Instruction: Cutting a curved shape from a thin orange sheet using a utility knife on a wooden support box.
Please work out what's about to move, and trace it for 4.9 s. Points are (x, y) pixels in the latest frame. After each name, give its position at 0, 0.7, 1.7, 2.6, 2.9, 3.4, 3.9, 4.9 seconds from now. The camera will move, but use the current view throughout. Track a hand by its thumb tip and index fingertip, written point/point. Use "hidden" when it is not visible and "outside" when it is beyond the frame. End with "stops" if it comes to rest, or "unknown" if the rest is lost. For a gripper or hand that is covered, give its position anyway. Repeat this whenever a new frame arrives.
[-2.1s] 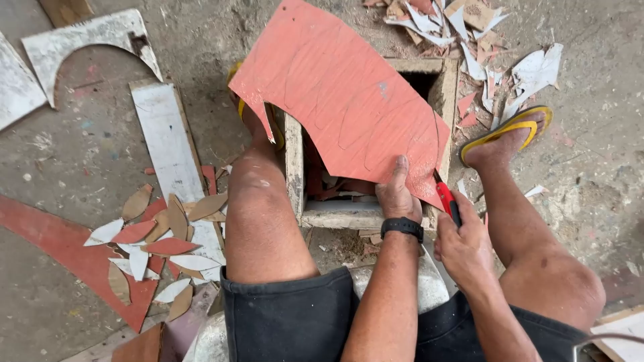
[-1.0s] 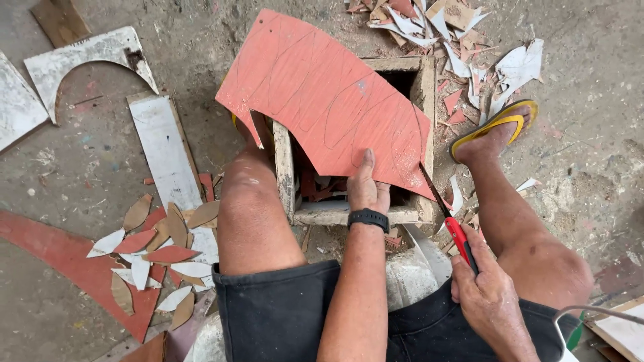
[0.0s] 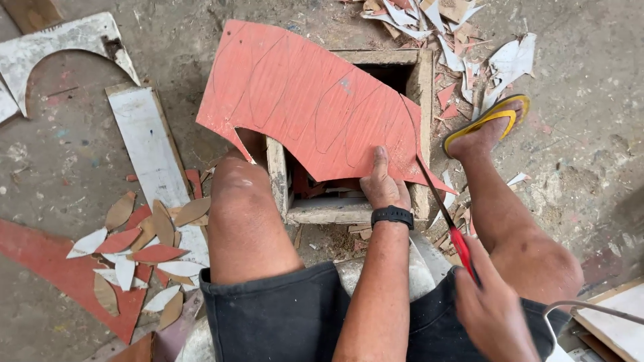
red-handled long-blade knife: (455, 233) (433, 186) (434, 181) (474, 265) (430, 190) (424, 177) (426, 182) (431, 169)
right hand: (463, 270)/(465, 237) (432, 201)/(437, 173) (437, 204)/(438, 180) (486, 309)/(486, 270) (430, 211)/(434, 182) (422, 189)/(426, 166) (429, 194)/(430, 173) (429, 186)/(436, 164)

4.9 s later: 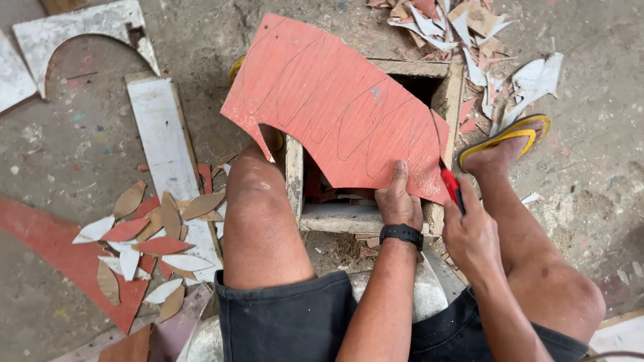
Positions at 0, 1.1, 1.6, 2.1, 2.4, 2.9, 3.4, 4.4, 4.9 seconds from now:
red-handled long-blade knife: (450, 184) (451, 161) (482, 228) (501, 297) (481, 298) (481, 295) (477, 295) (478, 299) (474, 294)
left hand: (405, 166)/(396, 160) (401, 163)/(389, 157) (405, 157)/(405, 176) (405, 161)/(410, 172) (401, 163)/(405, 173) (404, 165)/(407, 172) (402, 178)/(418, 153) (407, 159)/(433, 140) (413, 168)/(426, 143)
right hand: (447, 202)/(454, 179) (454, 190)/(461, 160) (484, 277)/(500, 236) (507, 360)/(516, 318) (490, 351)/(498, 316) (489, 348)/(498, 308) (483, 349)/(495, 304) (488, 350)/(497, 314) (487, 352)/(493, 312)

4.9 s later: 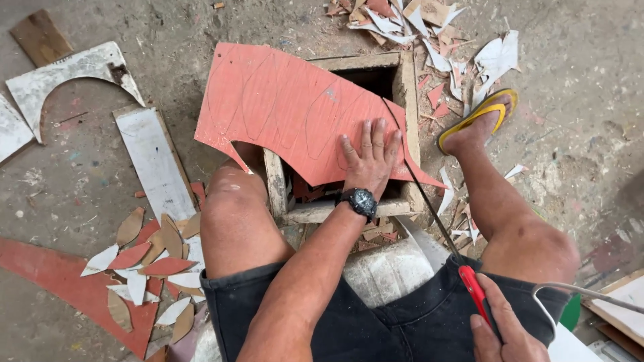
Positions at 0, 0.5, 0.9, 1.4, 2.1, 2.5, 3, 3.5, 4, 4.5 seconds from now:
red-handled long-blade knife: (462, 265) (463, 271) (463, 275) (439, 233) (433, 210) (432, 213) (418, 197) (420, 192) (450, 253) (435, 224)
left hand: (393, 158)/(399, 132) (376, 155)/(391, 134) (393, 158)/(393, 132) (384, 157)/(393, 133) (390, 156)/(399, 132) (387, 155)/(397, 130) (387, 156)/(394, 131) (395, 156)/(395, 129) (405, 175)/(394, 129) (383, 154)/(395, 129)

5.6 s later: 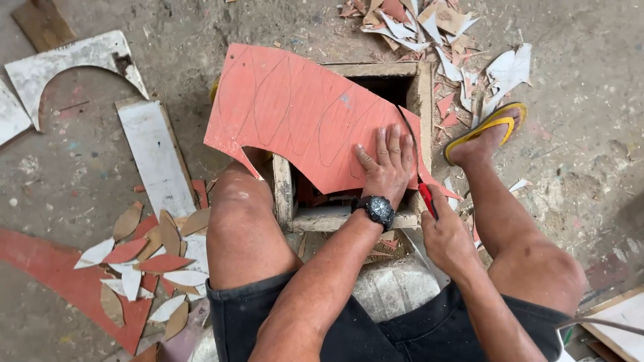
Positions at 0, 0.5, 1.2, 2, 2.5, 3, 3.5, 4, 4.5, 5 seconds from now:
red-handled long-blade knife: (427, 197) (459, 253) (456, 248) (444, 226) (426, 199) (433, 206) (428, 199) (441, 222) (427, 198) (457, 250)
left hand: (403, 161)/(408, 135) (397, 159)/(409, 134) (395, 157)/(409, 133) (397, 162)/(410, 136) (398, 163)/(411, 136) (405, 161)/(421, 136) stops
right hand: (424, 213)/(426, 185) (469, 289)/(466, 252) (468, 285)/(465, 247) (445, 252)/(445, 214) (422, 211)/(425, 183) (433, 224)/(436, 195) (427, 217)/(427, 187) (440, 241)/(441, 208) (424, 212)/(425, 185) (461, 279)/(462, 244)

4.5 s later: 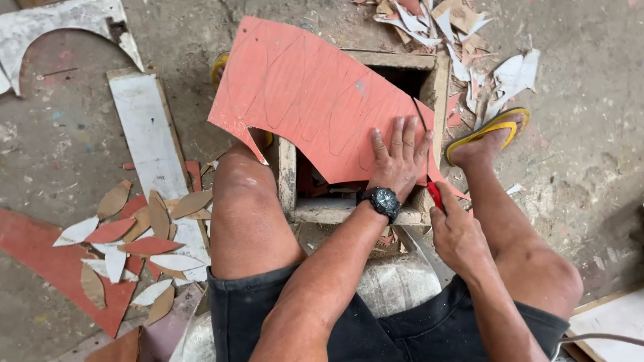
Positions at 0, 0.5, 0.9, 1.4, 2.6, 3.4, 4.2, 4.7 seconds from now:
red-handled long-blade knife: (435, 194) (463, 248) (430, 194) (434, 206) (435, 203) (432, 200) (440, 206) (445, 233)
right hand: (431, 208)/(433, 180) (466, 276)/(467, 242) (433, 212)/(437, 184) (430, 226)/(434, 196) (433, 222)/(435, 190) (431, 218)/(435, 188) (442, 227)/(444, 196) (443, 257)/(449, 219)

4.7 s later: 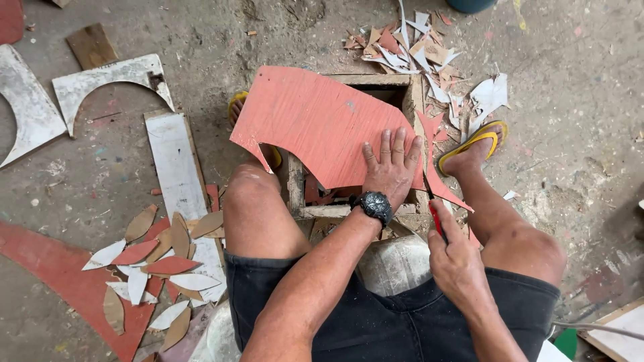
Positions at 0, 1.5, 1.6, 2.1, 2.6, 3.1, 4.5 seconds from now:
orange sheet with pencilled leaf outlines: (322, 127) (323, 137) (325, 136) (325, 136) (323, 136) (338, 138) (344, 146)
red-handled long-blade knife: (434, 209) (485, 207) (500, 206) (446, 202) (430, 189) (451, 178) (451, 198)
curved orange offcut strip: (436, 179) (474, 165) (485, 164) hidden hidden hidden hidden
left hand: (405, 162)/(418, 137) (385, 178)/(405, 150) (382, 177)/(404, 149) (386, 180)/(397, 150) (387, 180)/(400, 151) (343, 196)/(360, 145) (375, 192)/(389, 165)
right hand: (434, 229)/(436, 198) (461, 223)/(459, 230) (479, 218)/(478, 226) (421, 214)/(428, 203) (409, 199)/(412, 195) (435, 190)/(437, 186) (448, 219)/(459, 190)

